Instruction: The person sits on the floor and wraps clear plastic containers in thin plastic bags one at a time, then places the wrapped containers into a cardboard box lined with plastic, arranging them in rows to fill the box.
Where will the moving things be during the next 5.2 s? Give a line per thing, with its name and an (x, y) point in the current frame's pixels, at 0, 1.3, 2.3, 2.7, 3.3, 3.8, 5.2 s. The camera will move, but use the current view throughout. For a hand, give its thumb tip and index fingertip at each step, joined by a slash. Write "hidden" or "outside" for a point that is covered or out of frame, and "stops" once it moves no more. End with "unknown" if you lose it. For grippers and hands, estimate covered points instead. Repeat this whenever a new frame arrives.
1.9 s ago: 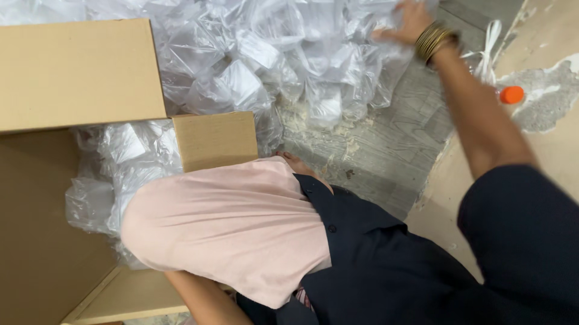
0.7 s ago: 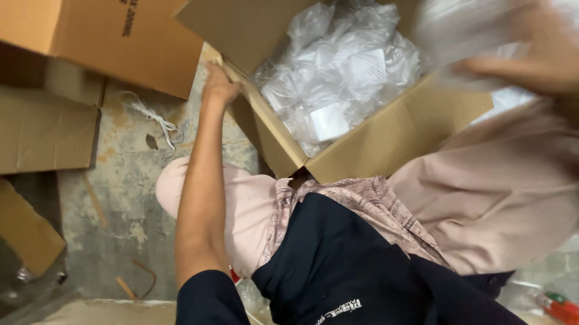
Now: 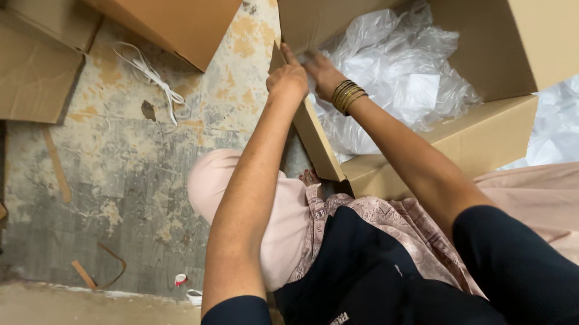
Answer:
bagged clear plastic container: (317, 77) (308, 65) stops
bagged clear plastic container: hidden hidden hidden (380, 115) (383, 110) (350, 69) (360, 138)
left hand: (298, 88)/(276, 38) (294, 91)/(274, 48) (292, 92)/(272, 39) (290, 91)/(272, 39) (293, 74)/(270, 32) (360, 87)/(344, 44) (304, 85)/(263, 65)
right hand: (315, 77)/(300, 51) (309, 77)/(318, 54) (367, 107)/(364, 78) (340, 151)/(329, 109) (383, 132)/(383, 100) (346, 111)/(379, 68) (362, 141)/(362, 125)

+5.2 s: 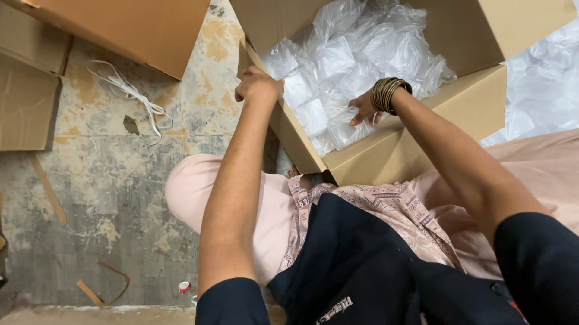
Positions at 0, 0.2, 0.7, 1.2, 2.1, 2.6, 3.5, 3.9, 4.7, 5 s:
bagged clear plastic container: (346, 126) (345, 122) (311, 55) (342, 71) (354, 54) (360, 51) (361, 57) (359, 60) (345, 115) (343, 127)
left hand: (284, 81)/(241, 66) (285, 80)/(251, 77) (317, 49)/(315, 26) (327, 72)/(323, 39) (332, 57)/(333, 4) (346, 56)/(344, 15) (335, 51)/(335, 23) (336, 56)/(337, 28) (284, 68)/(255, 61) (290, 98)/(252, 64)
right hand: (348, 129)/(347, 113) (349, 116)/(351, 92) (325, 97)/(337, 62) (343, 93)/(359, 40) (374, 52)/(373, 41) (342, 85)/(363, 36) (345, 84)/(361, 31) (344, 82)/(357, 34) (342, 132)/(345, 96) (336, 139)/(353, 110)

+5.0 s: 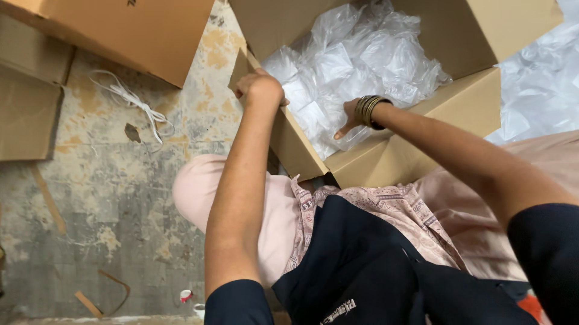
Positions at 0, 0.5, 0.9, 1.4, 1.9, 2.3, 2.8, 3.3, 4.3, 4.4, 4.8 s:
bagged clear plastic container: (342, 131) (339, 133) (331, 142) stops
bagged clear plastic container: hidden (363, 89) (363, 89) (368, 85) (358, 99) (355, 123) (356, 130) stops
bagged clear plastic container: hidden hidden hidden hidden hidden (346, 30) (346, 30) (340, 35) (359, 28) (336, 29) (333, 32)
left hand: (289, 104)/(252, 72) (293, 108)/(254, 73) (293, 108)/(252, 74) (293, 108)/(254, 73) (292, 109)/(255, 76) (293, 111)/(258, 77) (297, 114)/(264, 79) (297, 118)/(264, 84) (294, 120)/(263, 88) (293, 120)/(262, 89) (293, 122)/(263, 93)
right hand: (335, 144)/(351, 115) (339, 145)/(354, 124) (322, 159)/(336, 128) (344, 102)/(360, 60) (346, 125)/(356, 84) (354, 145)/(346, 118) (349, 114)/(317, 85) (338, 31)/(319, 14) (344, 49)/(382, 0) (318, 42)/outside (378, 52)/(392, 9)

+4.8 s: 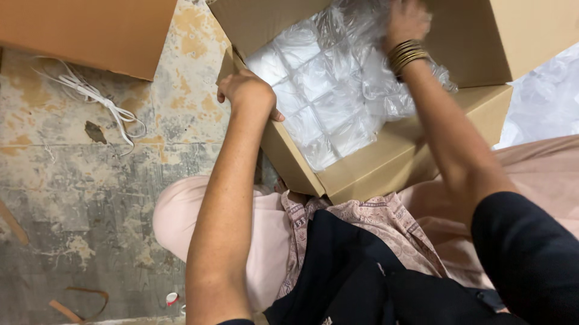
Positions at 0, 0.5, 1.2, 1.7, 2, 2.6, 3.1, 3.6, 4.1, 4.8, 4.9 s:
bagged clear plastic container: (389, 27) (379, 37) (348, 56) stops
bagged clear plastic container: hidden hidden (387, 109) (387, 109) (387, 109) (388, 103) (393, 95) (397, 94) (396, 100) (403, 98) (405, 95)
right hand: (376, 40)/outside (352, 55)/outside (338, 75)/(362, 61) (401, 97)/(427, 48) (354, 93)/(381, 50) (397, 110)/(396, 85) (396, 99)/(399, 71) (405, 98)/(410, 71) (406, 113)/(402, 82) (407, 103)/(400, 72) (403, 100)/(410, 68)

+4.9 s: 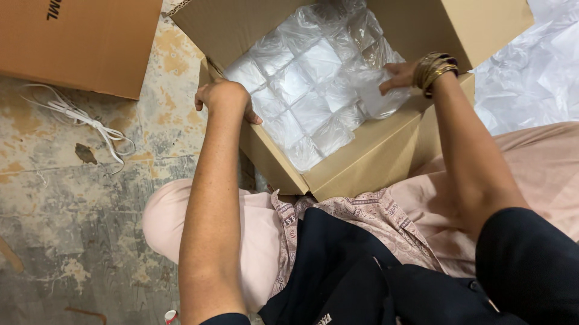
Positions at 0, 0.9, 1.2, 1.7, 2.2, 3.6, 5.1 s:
bagged clear plastic container: (380, 93) (360, 108) (351, 109) hidden hidden hidden hidden
bagged clear plastic container: hidden hidden hidden hidden hidden (488, 169) (277, 86)
left hand: (260, 126)/(231, 99) (259, 127)/(230, 98) (250, 113)/(226, 84) (333, 139)/(300, 92) (317, 110)/(301, 97) (481, 169)/(515, 136) (274, 99)/(249, 75)
right hand: (378, 98)/(382, 68) (354, 120)/(361, 105) (346, 119)/(355, 104) (338, 124)/(344, 103) (493, 121)/(502, 101) (510, 164)/(507, 162) (390, 200)/(402, 169)

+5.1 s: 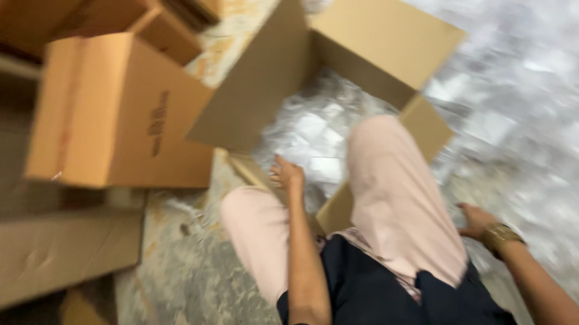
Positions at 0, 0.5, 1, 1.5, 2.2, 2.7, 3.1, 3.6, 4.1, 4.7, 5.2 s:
bagged clear plastic container: hidden (435, 177) (278, 149) (301, 158) hidden hidden hidden hidden hidden hidden hidden
bagged clear plastic container: hidden outside (526, 193) (488, 143) (275, 157) (328, 162) hidden hidden hidden hidden hidden
bagged clear plastic container: hidden hidden hidden hidden outside (388, 164) (307, 162) (307, 162) (307, 162) (307, 162) hidden
bagged clear plastic container: hidden hidden hidden hidden (532, 235) (532, 235) (504, 228) (517, 182) (462, 174) (465, 147) (261, 143)
bagged clear plastic container: hidden hidden hidden hidden hidden hidden hidden hidden hidden outside (490, 239)
left hand: (294, 165)/(272, 155) (439, 212)/(442, 160) (284, 150)/(265, 146) (362, 161)/(334, 115) (289, 162)/(256, 148) (400, 166)/(378, 128) (266, 152)/(237, 145) (358, 159)/(343, 139) (354, 157)/(349, 144) (437, 213)/(419, 160) (256, 142)/(224, 135)
right hand: (442, 233)/(448, 197) (457, 188)/(445, 160) (481, 185)/(535, 179) (496, 170)/(496, 154) (533, 178)/outside (407, 215)/(429, 171) (496, 264)/(501, 206) (502, 205)/(538, 186) (439, 192)/(470, 160) (466, 172)/(479, 148) (487, 252)/(490, 218)

